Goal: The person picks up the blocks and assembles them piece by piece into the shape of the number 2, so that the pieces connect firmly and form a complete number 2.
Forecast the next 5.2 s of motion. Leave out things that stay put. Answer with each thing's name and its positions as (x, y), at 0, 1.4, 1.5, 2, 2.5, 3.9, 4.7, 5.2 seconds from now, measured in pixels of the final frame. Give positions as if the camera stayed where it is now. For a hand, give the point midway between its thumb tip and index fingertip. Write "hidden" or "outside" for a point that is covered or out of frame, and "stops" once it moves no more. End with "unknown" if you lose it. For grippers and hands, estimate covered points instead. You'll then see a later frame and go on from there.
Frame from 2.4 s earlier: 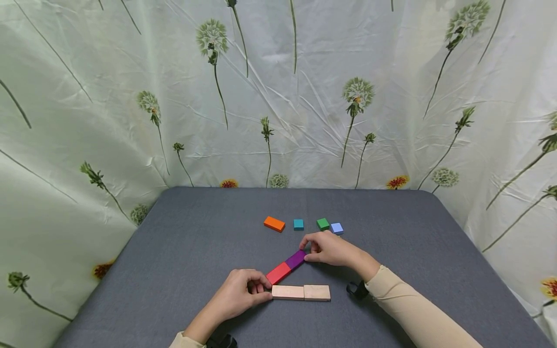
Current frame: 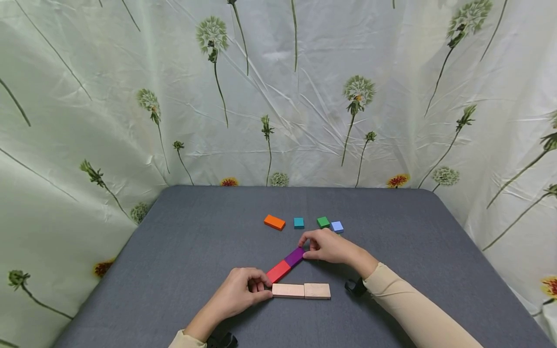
lime green square block: hidden (335, 241) (335, 241) (335, 240) (334, 239) (321, 241) (313, 247) (310, 246)
right hand: (299, 254) (329, 234) (331, 235) (335, 239) (335, 241) (323, 245) (314, 249) (311, 246)

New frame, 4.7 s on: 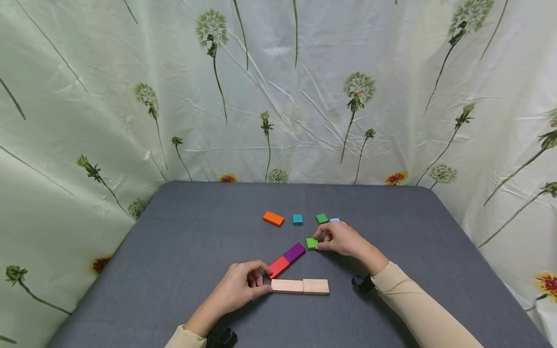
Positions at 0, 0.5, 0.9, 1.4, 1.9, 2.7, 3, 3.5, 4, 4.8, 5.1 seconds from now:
right hand: (313, 245) (310, 243) (308, 241) (307, 243) (305, 242) (303, 242) (303, 241) (309, 235) (314, 228) (307, 220) (303, 219)

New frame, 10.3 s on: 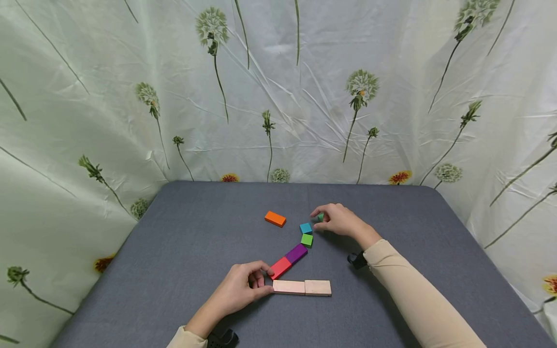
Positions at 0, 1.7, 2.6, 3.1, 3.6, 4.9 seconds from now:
dark green square block: (320, 217) (323, 218) (316, 216) (311, 215) (307, 215) (302, 214)
right hand: (311, 223) (322, 219) (315, 216) (310, 215) (306, 215) (302, 214)

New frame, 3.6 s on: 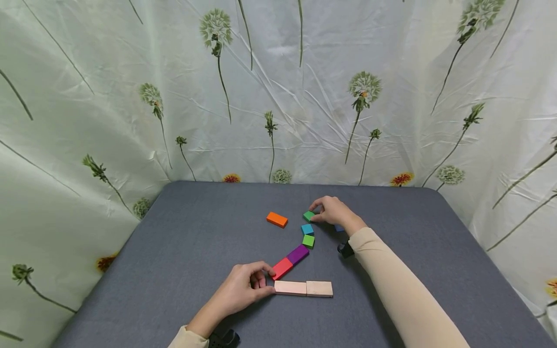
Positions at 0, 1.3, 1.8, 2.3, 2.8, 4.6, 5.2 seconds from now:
dark green square block: (309, 216) (304, 214) (303, 215) (299, 218) stops
right hand: (308, 216) (303, 214) (301, 216) (298, 217) stops

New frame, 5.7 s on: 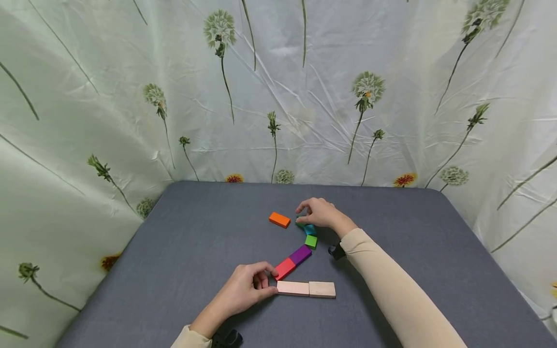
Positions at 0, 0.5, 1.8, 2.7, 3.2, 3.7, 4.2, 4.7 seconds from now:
right hand: (294, 219) (286, 221) (281, 222) (284, 220) (288, 220) stops

